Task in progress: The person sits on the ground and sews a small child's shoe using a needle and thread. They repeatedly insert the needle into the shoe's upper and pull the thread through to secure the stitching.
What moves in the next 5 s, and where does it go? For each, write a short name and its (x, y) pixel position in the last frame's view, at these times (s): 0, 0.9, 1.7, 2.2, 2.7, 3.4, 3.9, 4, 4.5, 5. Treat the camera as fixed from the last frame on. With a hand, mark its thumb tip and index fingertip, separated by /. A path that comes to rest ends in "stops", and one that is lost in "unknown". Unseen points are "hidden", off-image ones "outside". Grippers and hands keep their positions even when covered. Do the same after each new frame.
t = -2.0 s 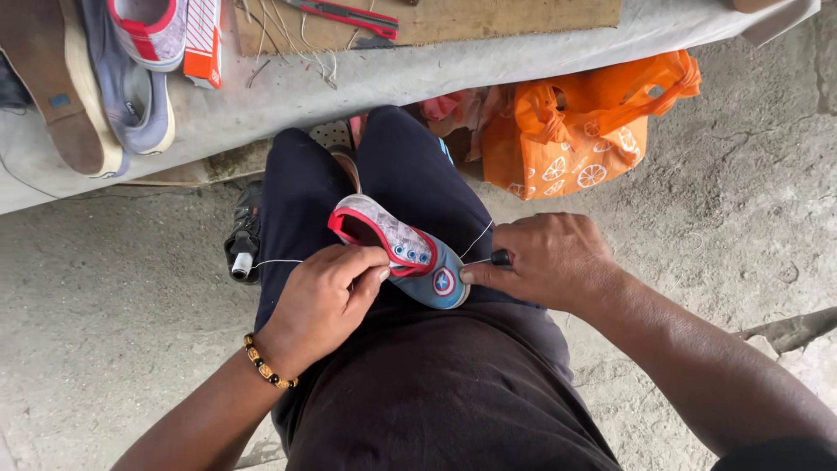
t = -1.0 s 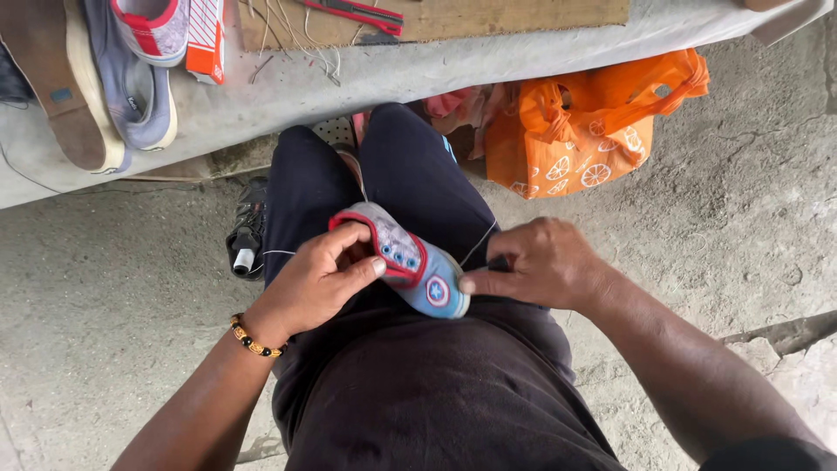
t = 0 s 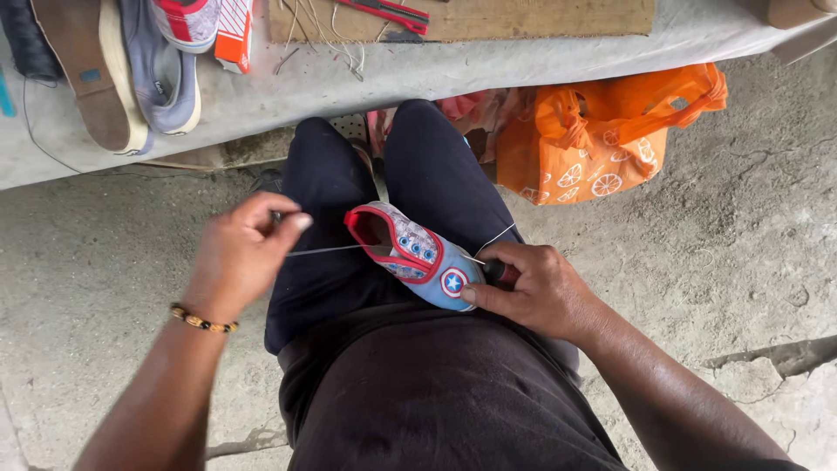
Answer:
child's blue and red canvas shoe: (415, 258) (399, 263) (407, 264) (402, 269) (403, 266) (414, 248) stops
black-handled stitching awl: (497, 271) (473, 283) (505, 291) (477, 291) (479, 284) (503, 252) (506, 253) (505, 254) (487, 261) (484, 259)
white sewing thread: (330, 249) (484, 239) (485, 243) (480, 247) (485, 241) (319, 243) (363, 247) (379, 244) (496, 228) (492, 228)
left hand: (303, 224)/(301, 215) (402, 256)/(380, 278) (414, 253)/(404, 282) (406, 260)/(407, 286) (399, 258)/(405, 284) (266, 255)/(272, 243) (347, 244)/(373, 231) (368, 245)/(390, 222) (425, 288)/(384, 300) (424, 304)/(395, 296)
right hand: (467, 294)/(478, 262) (449, 315)/(460, 269) (499, 295)/(480, 277) (488, 296)/(474, 291) (470, 284)/(466, 279) (492, 262)/(487, 247) (496, 264)/(490, 245) (493, 268)/(490, 252) (478, 269)/(504, 264) (479, 267)/(500, 268)

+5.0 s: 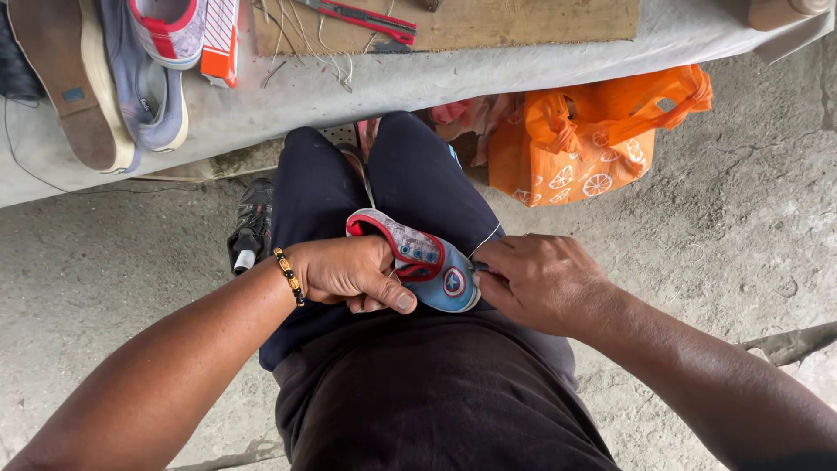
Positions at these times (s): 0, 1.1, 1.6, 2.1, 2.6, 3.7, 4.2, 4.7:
left hand: (423, 315)/(394, 308) (416, 324)/(407, 311) (422, 330)/(386, 321) (421, 333)/(381, 323) (419, 327)/(390, 316) (412, 325)/(389, 318) (416, 323)/(372, 318) (408, 319)/(362, 314)
right hand: (476, 275)/(497, 275) (472, 281)/(502, 275) (477, 277)/(495, 280) (476, 278)/(491, 275) (478, 280)/(492, 278) (478, 284)/(479, 270) stops

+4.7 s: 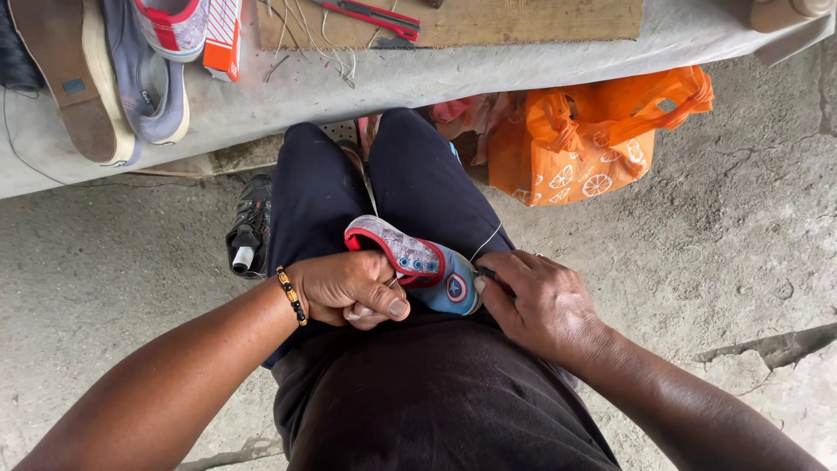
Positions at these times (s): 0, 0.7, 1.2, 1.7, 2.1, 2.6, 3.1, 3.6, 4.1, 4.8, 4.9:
child's blue and red canvas shoe: (417, 266) (415, 266) (417, 265) (415, 268) (415, 268) (415, 268) (412, 270) (410, 269) (412, 267) (397, 276) (395, 279)
black-handled stitching awl: (485, 272) (490, 265) (505, 261) (544, 266) (511, 261) (526, 273) (514, 282) (502, 290) (507, 283) (484, 295) (481, 296)
white sewing thread: (487, 241) (489, 238) (483, 246) (501, 264) (488, 259) (491, 270) (500, 267) (503, 254) (351, 252) (506, 248) (497, 248)
left hand: (411, 316)/(365, 310) (371, 277)/(373, 280) (378, 263)/(392, 249) (262, 234)/(269, 213) (235, 230)/(228, 199) (340, 259)/(343, 237) (346, 264)/(338, 252) (345, 256)/(325, 256) (319, 240)/(293, 262) (403, 276)/(414, 297) (400, 270)/(417, 295)
right hand: (481, 280)/(480, 262) (487, 265)/(492, 264) (478, 287)/(513, 257) (570, 258)/(539, 260) (501, 269)/(489, 246) (514, 285)/(504, 270) outside (459, 300)/(486, 292) (470, 295)/(496, 292) (459, 306)/(454, 264) (460, 311)/(451, 268)

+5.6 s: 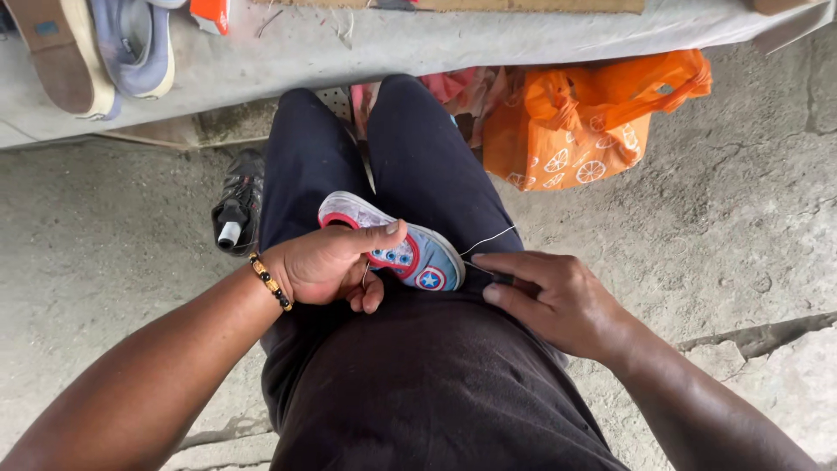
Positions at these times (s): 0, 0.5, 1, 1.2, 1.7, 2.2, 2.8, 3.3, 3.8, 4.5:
black-handled stitching awl: (502, 277) (495, 281) (483, 284) (473, 285) (474, 273) (497, 241) (497, 246) (486, 254) (475, 255) (477, 256)
white sewing thread: (488, 239) (485, 244) (483, 248) (481, 248) (363, 285) (310, 241) (372, 241) (497, 227) stops
left hand: (399, 235)/(408, 266) (396, 235)/(405, 264) (407, 249)/(409, 276) (412, 252)/(410, 279) (401, 247)/(404, 276) (272, 256)/(279, 235) (337, 265)/(364, 250) (416, 265)/(379, 291) (416, 293)/(382, 292) (405, 293)/(357, 299)
right hand: (491, 297)/(476, 261) (483, 284)/(460, 262) (477, 285)/(458, 273) (468, 288)/(459, 283) (461, 278)/(467, 266) (488, 256)/(480, 243) (490, 259)/(482, 249) (483, 259)/(498, 258) (465, 264)/(490, 261) (473, 263)/(482, 252)

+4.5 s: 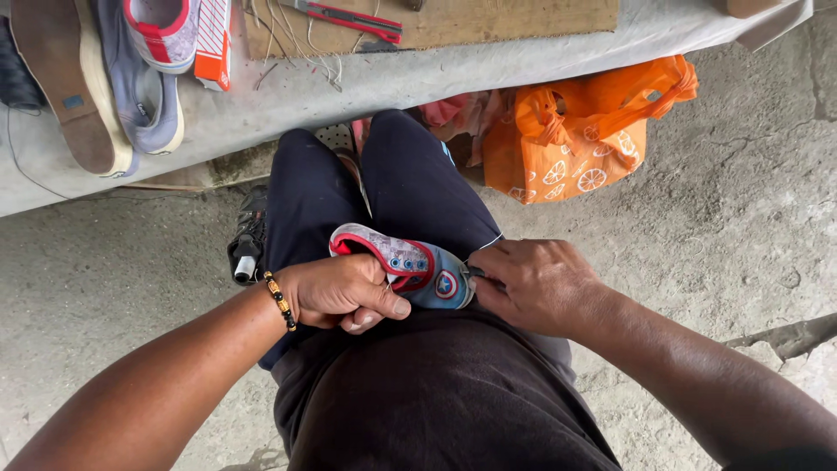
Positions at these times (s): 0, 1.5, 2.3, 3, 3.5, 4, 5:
black-handled stitching awl: (477, 272) (477, 259) (478, 258) (473, 261) (476, 263) (476, 262) (486, 254)
white sewing thread: (492, 242) (494, 234) (388, 281) (493, 232) (492, 229) (484, 235) (472, 245)
left hand: (410, 312)/(364, 320) (405, 310)/(362, 316) (405, 314)/(365, 323) (402, 327)/(363, 327) (400, 329)/(359, 334) (401, 319)/(360, 326) (374, 293)/(374, 285)
right hand: (474, 279)/(483, 268) (471, 269)/(476, 253) (469, 266)/(493, 262) (470, 264)/(491, 269) (470, 271)/(495, 266) (468, 271)/(485, 268) (477, 269)/(494, 254)

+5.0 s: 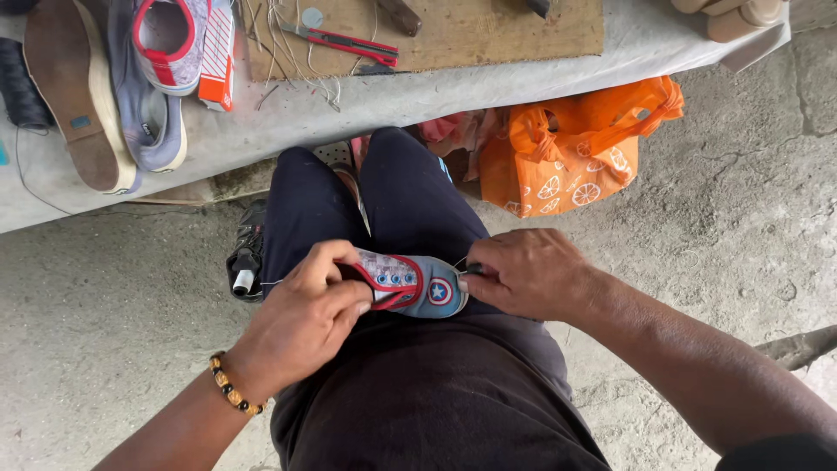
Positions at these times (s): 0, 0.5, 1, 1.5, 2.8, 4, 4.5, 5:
black-handled stitching awl: (476, 270) (487, 262) (536, 248) (489, 263) hidden (484, 285) (475, 284) (487, 294)
white sewing thread: (462, 262) (463, 252) (476, 251) (289, 260) (524, 231) (350, 291) (483, 246) (473, 255)
left hand: (366, 309)/(367, 302) (365, 281)/(368, 275) (357, 283)/(361, 281) (205, 271)/(194, 251) (335, 285)/(334, 245) (346, 272)/(362, 270) (391, 297)/(389, 321) (390, 288)/(393, 310)
right hand: (467, 284)/(484, 269) (462, 292)/(496, 255) (543, 247)/(526, 253) (473, 282)/(473, 256) (827, 230)/(812, 252) (456, 310)/(463, 255) (455, 303)/(451, 258) (485, 301)/(469, 276)

